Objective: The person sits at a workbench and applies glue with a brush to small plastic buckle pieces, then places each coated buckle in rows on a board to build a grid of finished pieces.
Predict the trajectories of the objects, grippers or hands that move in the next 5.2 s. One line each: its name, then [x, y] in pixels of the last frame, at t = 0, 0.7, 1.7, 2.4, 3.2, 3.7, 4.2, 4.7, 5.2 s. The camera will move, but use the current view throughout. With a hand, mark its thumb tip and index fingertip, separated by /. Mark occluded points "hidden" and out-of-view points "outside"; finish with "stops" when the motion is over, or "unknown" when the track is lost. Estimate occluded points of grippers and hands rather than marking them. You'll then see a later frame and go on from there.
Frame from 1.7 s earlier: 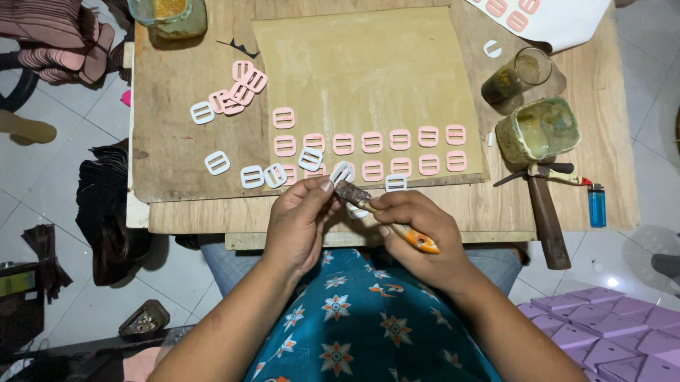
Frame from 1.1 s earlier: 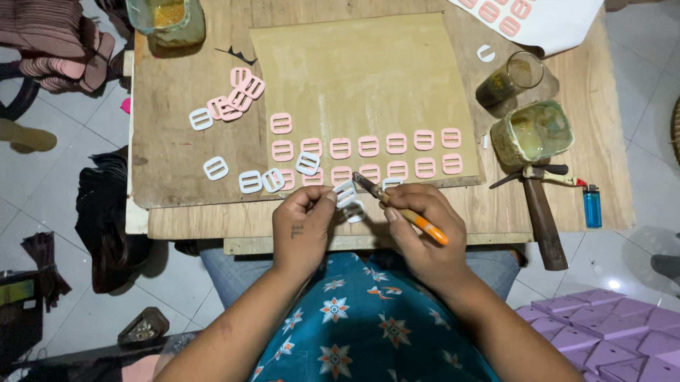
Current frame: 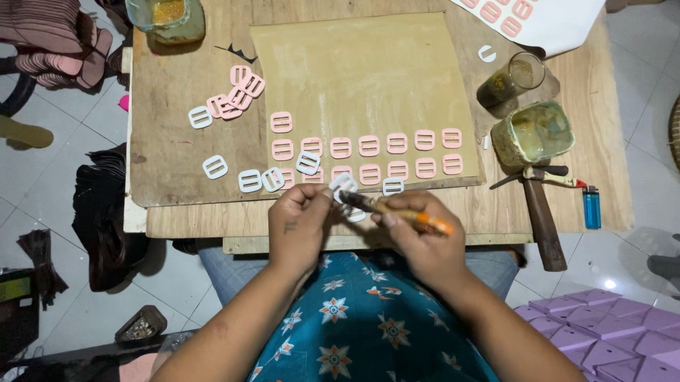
orange-handled glue brush: [396, 212] [427, 206] [438, 204] [563, 138] [430, 208] [434, 212] [411, 215] [401, 218] [402, 226]
pink and white plastic buckle: [343, 188] [338, 145] [324, 160] stops
pink and white plastic buckle: [200, 117] [200, 117] [200, 117] [215, 138] [352, 192] [349, 197] [353, 199] [355, 195] [353, 203]
left hand: [326, 192]/[331, 194] [328, 143]/[328, 137] [256, 132]/[253, 113] [204, 139]/[203, 135] [337, 196]/[345, 189] [343, 209]/[336, 182] [344, 206]/[345, 191] [348, 206]/[353, 195] [339, 201]/[343, 198]
right hand: [390, 219]/[391, 205] [424, 208]/[426, 198] [435, 209]/[437, 197] [555, 140]/[570, 130] [417, 217]/[419, 200] [421, 217]/[426, 202] [399, 220]/[399, 207] [390, 226]/[391, 209] [386, 232]/[388, 220]

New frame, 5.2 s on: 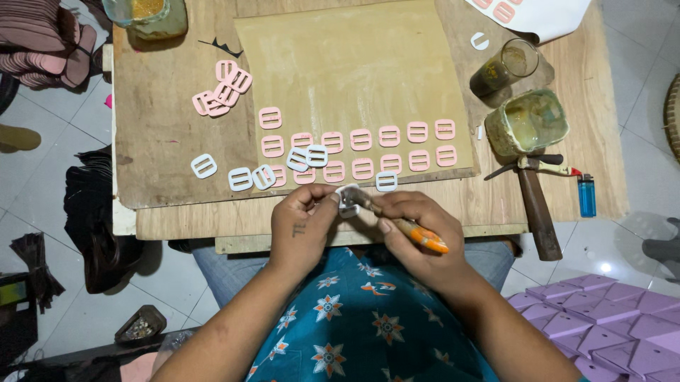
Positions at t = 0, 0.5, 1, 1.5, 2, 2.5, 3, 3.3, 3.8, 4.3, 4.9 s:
orange-handled glue brush: [397, 222] [418, 196] [443, 197] [439, 197] [430, 187] stops
pink and white plastic buckle: [348, 198] [337, 190] [343, 210] [383, 204] [383, 206] hidden hidden hidden [380, 207] stops
pink and white plastic buckle: [306, 196] [306, 196] [306, 196] [306, 196] [306, 196] [307, 197] [319, 200] [336, 192] [367, 166] stops
pink and white plastic buckle: [297, 211] [297, 211] [297, 211] [297, 211] [297, 211] [297, 211] [308, 213] [314, 214] [314, 201] [321, 204] [333, 129]
left hand: [334, 197]/[338, 193] [323, 190]/[326, 189] [332, 211]/[333, 203] [371, 208]/[378, 200] [367, 213]/[372, 209] [308, 215]/[294, 193] [314, 226]/[296, 202] [317, 226]/[303, 205] [298, 204]/[302, 202] [304, 204]/[309, 200] [320, 211]/[303, 220]
right hand: [382, 227]/[384, 215] [403, 199]/[410, 184] [437, 191]/[473, 168] [439, 193]/[469, 171] [396, 209]/[396, 200] [374, 212]/[376, 205] [343, 213]/[339, 195] [352, 192]/[350, 180] [383, 163]/[380, 153] [349, 196]/[347, 185] [345, 126]/[348, 118]

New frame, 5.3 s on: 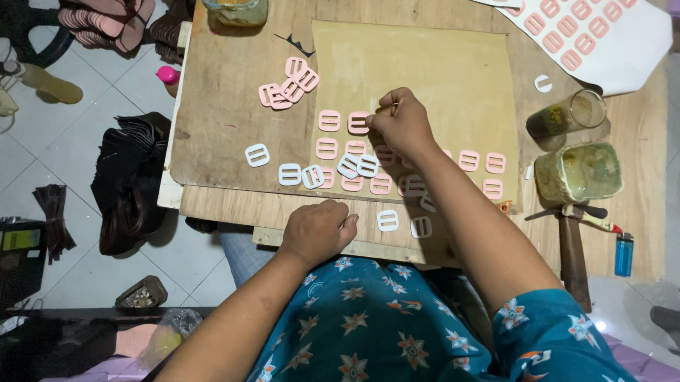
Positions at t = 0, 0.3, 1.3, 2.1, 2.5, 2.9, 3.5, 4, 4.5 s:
pink and white plastic buckle: [368, 166] [368, 166] [368, 166] [368, 166] [364, 170] [369, 179] [394, 128] [388, 128] [385, 129]
left hand: [355, 219]/[339, 224] [355, 220]/[341, 226] [354, 220]/[340, 226] [354, 218]/[341, 224] [352, 217]/[349, 193] stops
right hand: [372, 119]/[384, 104] [371, 121]/[383, 109] [369, 123]/[384, 113] [364, 126]/[378, 120] [364, 181]/[366, 160] [369, 187]/[374, 174] [407, 125]/[406, 115] [397, 118]/[396, 119] [395, 120]/[398, 120]

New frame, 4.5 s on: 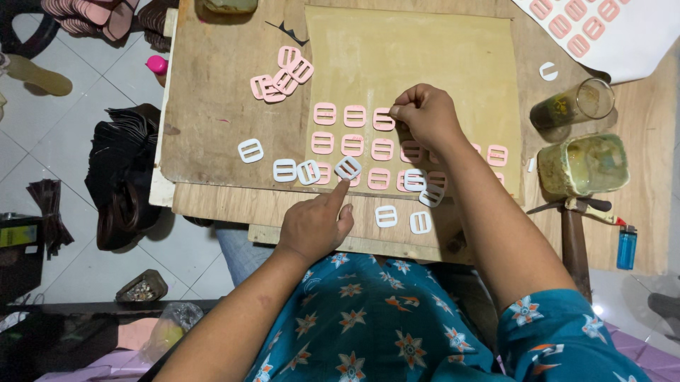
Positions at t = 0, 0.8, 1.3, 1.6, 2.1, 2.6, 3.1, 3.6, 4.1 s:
pink and white plastic buckle: [347, 168] [347, 168] [344, 170] [360, 161] [422, 119] [414, 121] stops
right hand: [394, 108]/[397, 109] [392, 112]/[403, 109] [349, 157]/[354, 145] [362, 159]/[366, 153] [434, 117]/[435, 110] [424, 115]/[425, 115] [424, 116]/[424, 114] [421, 121]/[426, 120] [380, 201]/[389, 192]

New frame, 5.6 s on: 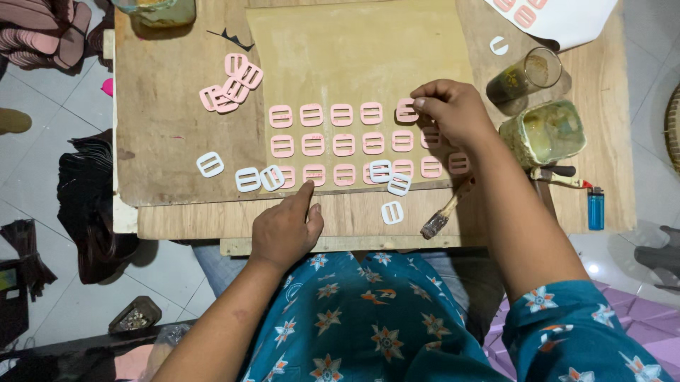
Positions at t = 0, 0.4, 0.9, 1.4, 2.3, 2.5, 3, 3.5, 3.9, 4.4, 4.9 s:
pink and white plastic buckle: [392, 213] [392, 213] [392, 213] [392, 213] [390, 205] [431, 141] [431, 106] [427, 108] stops
right hand: [418, 103]/[414, 99] [411, 101]/[418, 90] [411, 101]/[421, 93] [400, 110]/[409, 108] [390, 212]/[392, 201] [431, 147]/[431, 135] [442, 102]/[444, 105] [437, 105]/[447, 99] [438, 105]/[448, 99] [436, 104]/[449, 97] [428, 109]/[430, 105]

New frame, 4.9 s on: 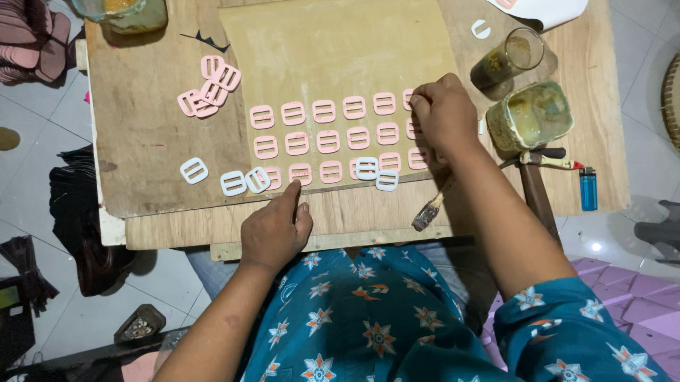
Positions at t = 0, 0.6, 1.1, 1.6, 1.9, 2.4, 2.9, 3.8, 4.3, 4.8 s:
pink and white plastic buckle: [387, 180] [383, 182] [423, 142] [449, 90] [442, 91] [441, 96] stops
pink and white plastic buckle: [367, 168] [367, 168] [367, 168] [367, 168] [367, 168] [367, 168] [367, 168] [367, 168] [359, 165] [340, 142]
right hand: [414, 99]/[416, 95] [381, 196]/[386, 178] [421, 151]/[424, 139] [449, 94]/[455, 86] [454, 90]/[454, 78] [453, 87]/[449, 82] [449, 87]/[445, 83] [444, 91]/[442, 85] [367, 176]/[369, 157] [363, 141]/[357, 130]

